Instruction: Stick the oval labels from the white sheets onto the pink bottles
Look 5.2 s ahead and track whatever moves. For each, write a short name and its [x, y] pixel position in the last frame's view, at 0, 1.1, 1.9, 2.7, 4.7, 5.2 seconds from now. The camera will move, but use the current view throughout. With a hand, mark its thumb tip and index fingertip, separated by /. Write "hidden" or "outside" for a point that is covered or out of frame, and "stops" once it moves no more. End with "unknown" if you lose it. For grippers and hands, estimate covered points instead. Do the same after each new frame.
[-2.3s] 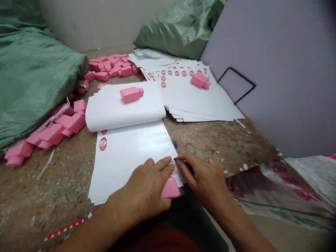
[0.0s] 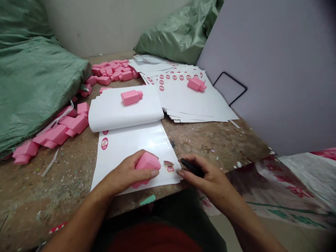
pink plastic bottle: [146, 168] [143, 182] [143, 182] [142, 183] outside hidden
black craft knife: [192, 167] [173, 179] [162, 175] [159, 174] hidden hidden
pink and cream label: [169, 167] [150, 187] [144, 184] [144, 181] hidden hidden
left hand: [161, 172]/[157, 163] [131, 157]/[144, 156] [129, 159]/[143, 156] [131, 160]/[143, 158] outside [50, 174]/[56, 168]
right hand: [182, 169]/[179, 164] [153, 179]/[157, 185] [150, 172]/[147, 162] [148, 171]/[145, 162] unknown

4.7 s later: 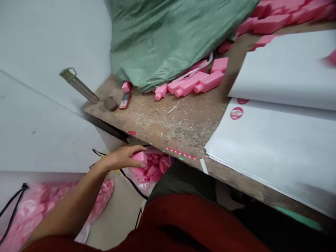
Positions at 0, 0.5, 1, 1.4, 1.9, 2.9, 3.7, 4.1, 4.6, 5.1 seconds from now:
pink plastic bottle: [210, 82] [210, 82] [221, 75] [232, 100] [202, 127] [200, 117] [231, 139] [284, 137] outside outside
pink plastic bottle: [332, 58] [332, 58] [332, 58] [332, 58] [332, 58] [332, 58] [332, 58] outside outside outside
white label backing sheet: [284, 146] [284, 146] [284, 146] [284, 146] [284, 146] [305, 148] outside outside outside outside
left hand: [146, 163]/[149, 152] [187, 111]/[188, 109] [225, 80]/[219, 76] [254, 94]/[241, 97] [226, 130]/[210, 122] [224, 120]/[209, 113] [250, 130]/[244, 122] [310, 151]/[299, 121] [335, 124]/outside outside

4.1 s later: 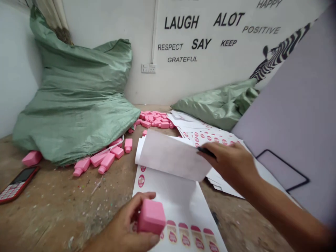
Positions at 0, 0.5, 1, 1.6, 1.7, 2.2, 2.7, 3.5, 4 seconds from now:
black craft knife: [207, 152] [181, 143] [198, 132] [195, 181] [195, 215] [204, 237] [201, 233] [202, 245] [226, 247]
pink plastic bottle: [151, 218] [174, 178] [177, 164] [154, 193] [157, 204] [175, 211] [174, 211] [170, 210] [180, 224]
pink plastic bottle: [173, 145] [173, 142] [188, 132] [182, 145] stops
pink and cream label: hidden hidden hidden [184, 235] [184, 235] [184, 235] [184, 235] [184, 234] outside
left hand: [155, 237]/[155, 200] [172, 190]/[174, 177] [178, 174]/[175, 166] [161, 190]/[156, 184] [163, 201]/[158, 195] [177, 201]/[174, 198] [175, 201]/[173, 198] [168, 197]/[169, 194] [179, 208]/[178, 204]
right hand: [200, 152]/[201, 156] [174, 144]/[175, 143] [188, 137]/[191, 132] [195, 176]/[193, 182] [196, 209]/[193, 214] [198, 228]/[195, 232] [196, 225]/[195, 232] [195, 237]/[189, 225] [204, 236]/[207, 246]

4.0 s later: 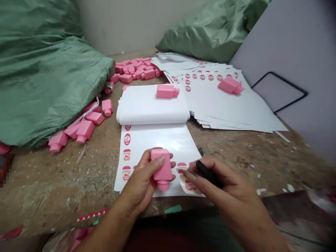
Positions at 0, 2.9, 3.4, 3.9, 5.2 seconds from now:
black craft knife: [208, 174] hidden [180, 177] [175, 169] [189, 205]
pink plastic bottle: [85, 131] [79, 132] [109, 147] [143, 163] [139, 159]
pink and cream label: [159, 171] [159, 171] [159, 171] [159, 171] [161, 199]
left hand: [163, 153]/[163, 150] [80, 137]/[77, 136] [108, 143]/[109, 136] [147, 153]/[145, 149] [140, 150]/[141, 148]

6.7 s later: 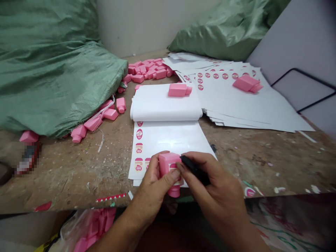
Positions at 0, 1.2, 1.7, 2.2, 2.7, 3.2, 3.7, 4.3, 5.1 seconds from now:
black craft knife: [195, 170] hidden hidden hidden [174, 162] [173, 168] [178, 163] [177, 162] [186, 177]
pink plastic bottle: [171, 173] [59, 245] hidden hidden hidden hidden hidden hidden hidden
pink plastic bottle: [94, 122] [94, 122] [94, 122] [89, 120] [153, 169] [144, 150] stops
pink and cream label: [175, 172] [56, 251] hidden hidden hidden hidden hidden hidden hidden
pink and cream label: [161, 165] [161, 165] [161, 165] [161, 165] [161, 165] [161, 165] [161, 165] [161, 165] [170, 177]
left hand: [180, 167]/[175, 156] [67, 218]/[80, 207] [88, 140]/[89, 137] [96, 125]/[86, 117] [151, 174]/[145, 156] [154, 149]/[151, 142] [148, 146]/[146, 140] stops

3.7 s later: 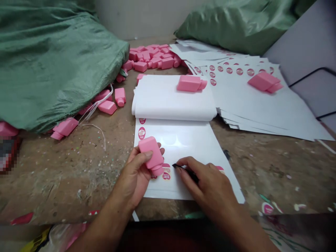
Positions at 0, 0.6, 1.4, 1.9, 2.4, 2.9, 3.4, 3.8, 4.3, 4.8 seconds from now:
black craft knife: [188, 172] [186, 170] [208, 200] [218, 190] [214, 188] [217, 200] [221, 184] [213, 185] [203, 177] [194, 171]
pink plastic bottle: [152, 155] [150, 156] [149, 157] [181, 192] [182, 191] [176, 187] [182, 204] [123, 222] hidden hidden
pink and cream label: [166, 172] [166, 172] [182, 195] [191, 194] [188, 192] [183, 188] [182, 195] [126, 212] hidden hidden
left hand: [153, 151]/[150, 142] [152, 150]/[149, 141] [154, 153]/[151, 143] [161, 164]/[179, 160] [161, 165]/[179, 161] [181, 178]/[173, 160] [206, 221]/[178, 166] [122, 221]/[128, 185] [73, 143]/[77, 136] [68, 133]/[56, 125]
right hand: [181, 167]/[176, 167] [178, 166]/[175, 166] [186, 203]/[181, 194] [200, 185]/[201, 166] [196, 182]/[197, 166] [206, 191]/[199, 179] [196, 182]/[207, 184] [187, 181]/[192, 180] unknown

